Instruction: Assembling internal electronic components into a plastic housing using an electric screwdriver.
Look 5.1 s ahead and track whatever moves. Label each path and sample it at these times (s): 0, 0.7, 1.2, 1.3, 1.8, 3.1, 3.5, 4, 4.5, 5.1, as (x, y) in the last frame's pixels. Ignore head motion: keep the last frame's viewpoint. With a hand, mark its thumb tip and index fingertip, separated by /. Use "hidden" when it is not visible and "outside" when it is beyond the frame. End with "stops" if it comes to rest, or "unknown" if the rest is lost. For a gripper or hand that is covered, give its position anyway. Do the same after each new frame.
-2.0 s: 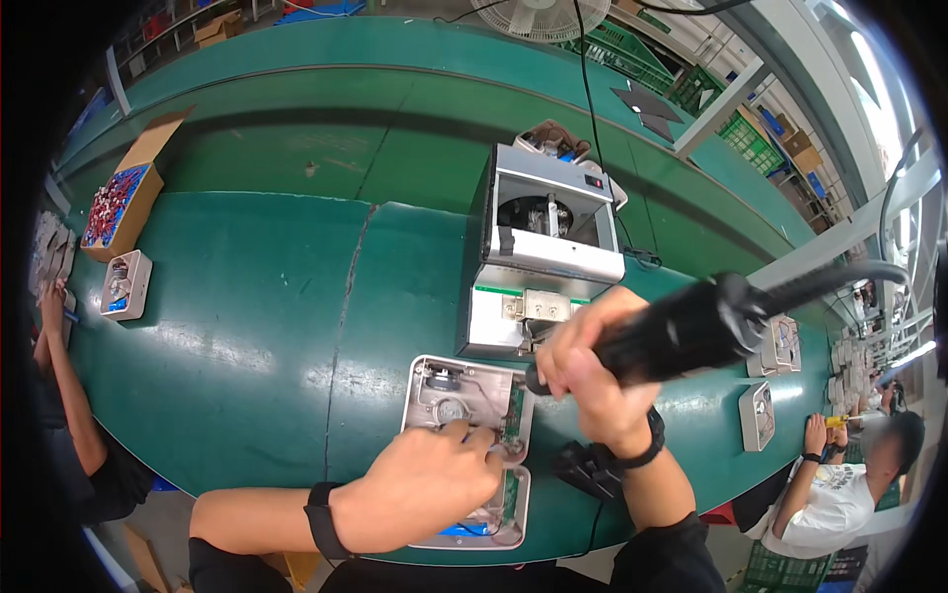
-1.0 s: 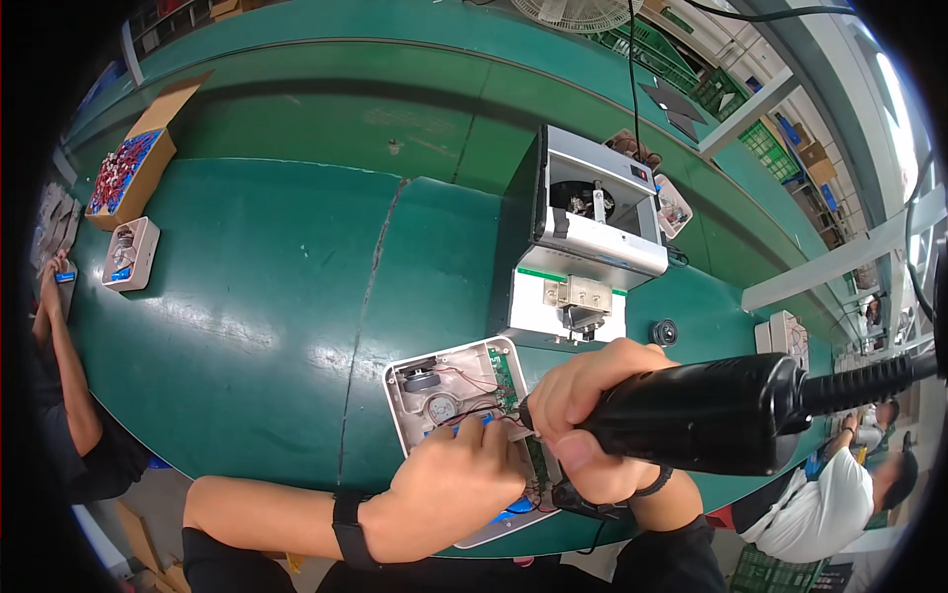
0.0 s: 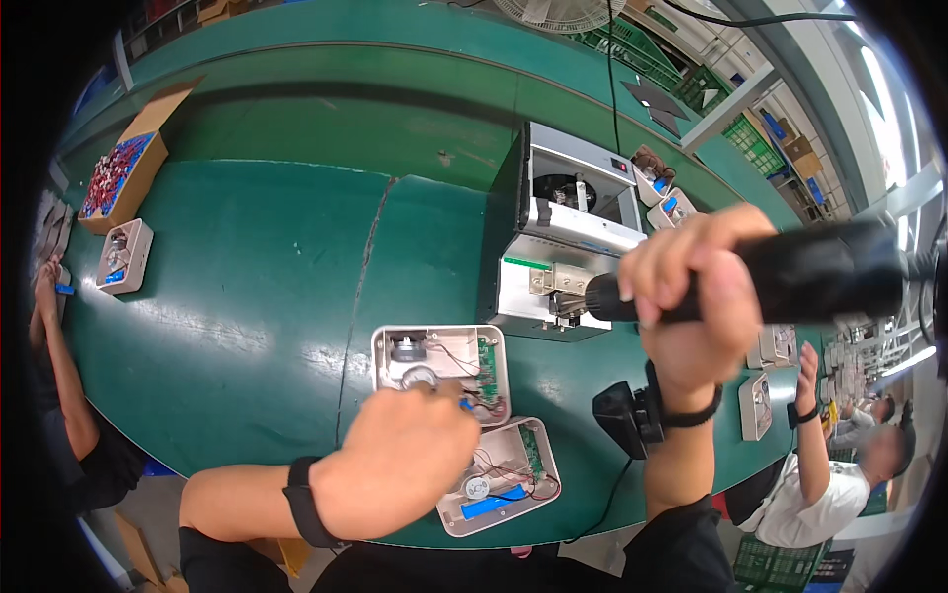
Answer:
black electric screwdriver: (763, 279) (697, 450) (672, 462) (672, 462) (731, 292) (647, 375) (748, 388) (746, 355) (763, 369) (743, 352)
white plastic housing with electronics: (438, 377) (433, 259) (439, 160) stops
white plastic housing with electronics: (496, 476) (496, 476) (496, 476) (496, 476) (488, 406) (470, 379) (377, 194) (376, 187) (396, 110) (396, 110)
white plastic housing with electronics: (124, 256) (124, 256) (124, 256) (124, 256) (124, 256) (124, 256) (124, 256) (124, 256) (118, 264) (283, 246)
left hand: (442, 457)/(438, 434) (398, 282)/(381, 276) (442, 348)/(422, 311) (463, 401)/(441, 357) (479, 448)/(469, 354) (442, 410)/(418, 307) (340, 212)/(333, 139) (385, 273)/(385, 250) (159, 220)/(128, 222) (292, 278)/(276, 175)
right hand: (735, 274)/(718, 265) (575, 499)/(611, 450) (558, 478)/(582, 444) (554, 478)/(580, 443) (683, 271)/(679, 275) (550, 395)/(571, 368) (741, 405)/(719, 358) (730, 348)/(708, 332) (729, 360)/(723, 334) (669, 326)/(683, 317)

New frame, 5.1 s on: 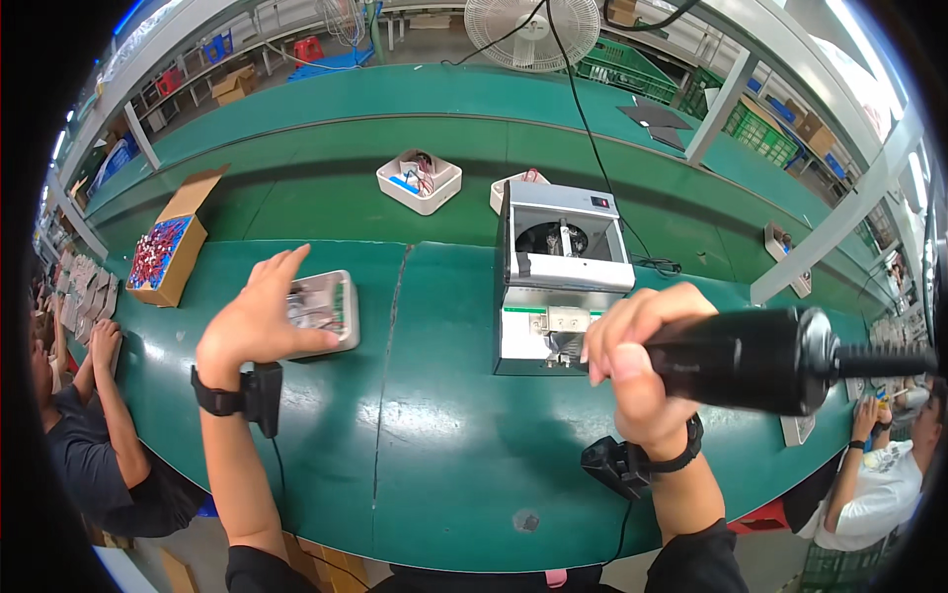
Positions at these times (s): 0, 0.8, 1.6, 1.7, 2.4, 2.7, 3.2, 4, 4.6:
black electric screwdriver: (711, 359) (675, 378) (601, 347) (604, 345) (680, 352) (572, 452) (584, 451) (505, 470) (523, 471)
white plastic housing with electronics: (317, 313) (477, 444) (476, 442) (479, 442) (479, 439) (479, 435) (476, 434) (475, 432) (475, 424)
left hand: (326, 340)/(303, 253) (456, 476)/(479, 391) (456, 475)/(481, 397) (459, 473)/(483, 396) (466, 467)/(494, 429) (477, 480)/(505, 434) (478, 479)/(504, 440) (489, 482)/(500, 453) (491, 472)/(503, 446)
right hand: (620, 346)/(647, 334) (549, 413)/(587, 382) (496, 385)/(519, 372) (502, 378)/(524, 365) (614, 346)/(634, 327) (590, 506)/(613, 449) (538, 516)/(570, 466) (515, 524)/(533, 469) (510, 513)/(537, 458)

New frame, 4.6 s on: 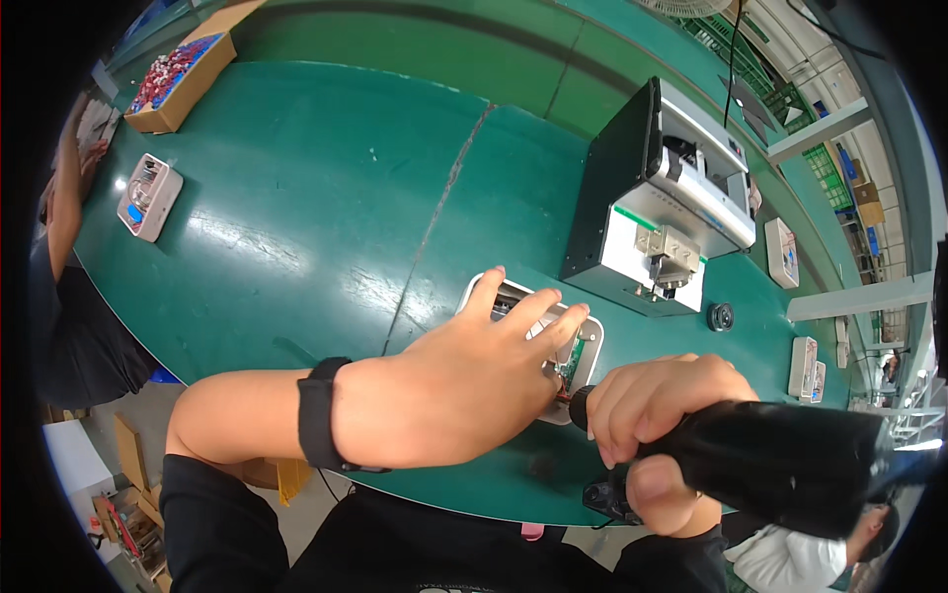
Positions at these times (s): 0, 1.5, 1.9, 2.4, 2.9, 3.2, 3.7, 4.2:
black electric screwdriver: (741, 457) (767, 419) (761, 418) (763, 393) (644, 307) (586, 297) (583, 333) (583, 333)
white plastic housing with electronics: (530, 347) (507, 358) (505, 356) (504, 351) (439, 148) (452, 41) stops
left hand: (528, 409)/(545, 380) (522, 412)/(518, 359) (519, 408)/(518, 358) (522, 412)/(515, 362) (457, 173)/(471, 114) (461, 191)/(445, 135) (448, 191)/(442, 136) (410, 160)/(423, 116)
right hand: (610, 490)/(653, 422) (686, 482)/(710, 397) (622, 447)/(672, 381) (631, 402)/(667, 361) (607, 355)/(630, 336) (594, 351)/(582, 314) outside/(560, 555) outside

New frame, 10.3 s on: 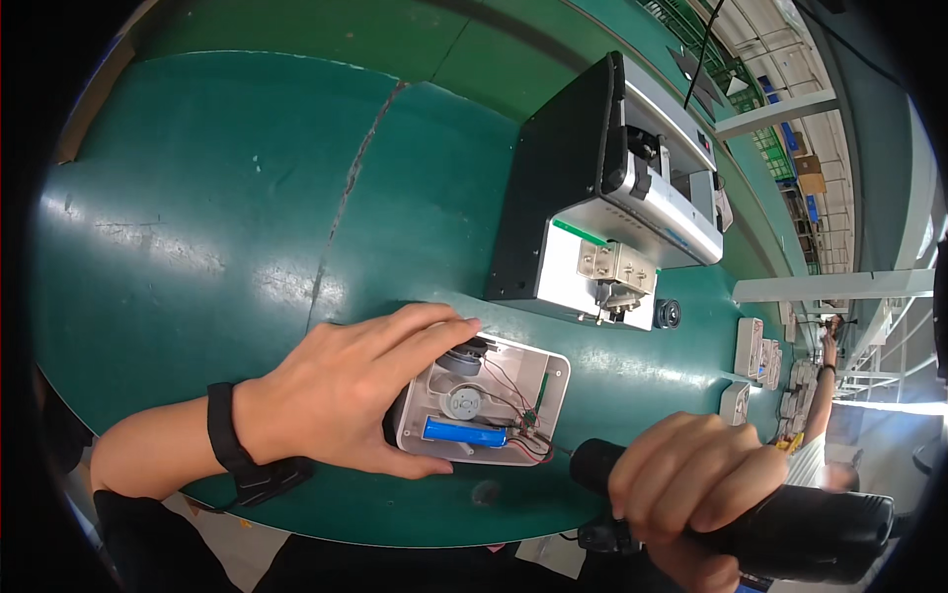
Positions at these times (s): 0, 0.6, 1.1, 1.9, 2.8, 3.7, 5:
black electric screwdriver: (748, 514) (721, 521) (711, 510) (722, 403) (704, 331) stops
white plastic housing with electronics: (481, 399) (489, 403) (495, 407) (431, 367) (669, 170) stops
right hand: outside/(737, 516) outside/(703, 542) outside/(697, 528) (637, 437)/(649, 413) (663, 279)/(652, 284) (678, 285)/(674, 295) (669, 307)/(669, 307)

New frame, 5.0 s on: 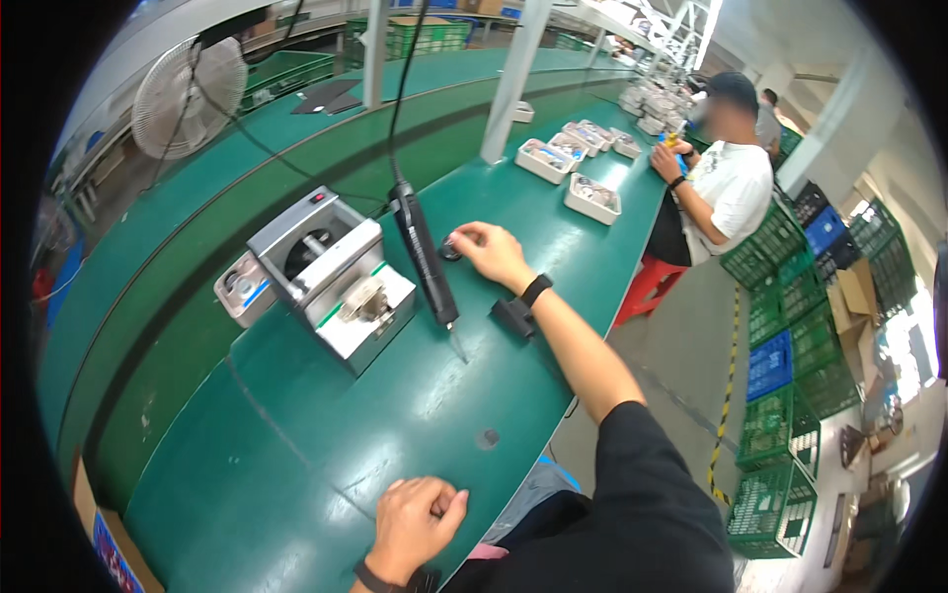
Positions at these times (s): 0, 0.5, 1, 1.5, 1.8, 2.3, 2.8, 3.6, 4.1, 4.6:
small round black motor: (450, 249) (478, 249) (450, 257) (471, 243) (460, 250) (460, 258) stops
left hand: (463, 496)/(450, 506) (434, 492)/(424, 498) (432, 490)/(423, 492) (433, 491)/(425, 491) (431, 484)/(424, 483) (428, 491)/(428, 493) (435, 492)/(427, 488) (336, 494)/(338, 496) (374, 466)/(376, 472) (395, 419)/(392, 418)
right hand: (455, 239)/(461, 234) (463, 253)/(464, 249) (451, 273)/(458, 257) (461, 254)/(467, 243) (457, 259)/(456, 243) (614, 298)/(624, 294) (577, 476)/(560, 497) (587, 509)/(574, 506) (596, 520)/(592, 513) (583, 520)/(584, 511)

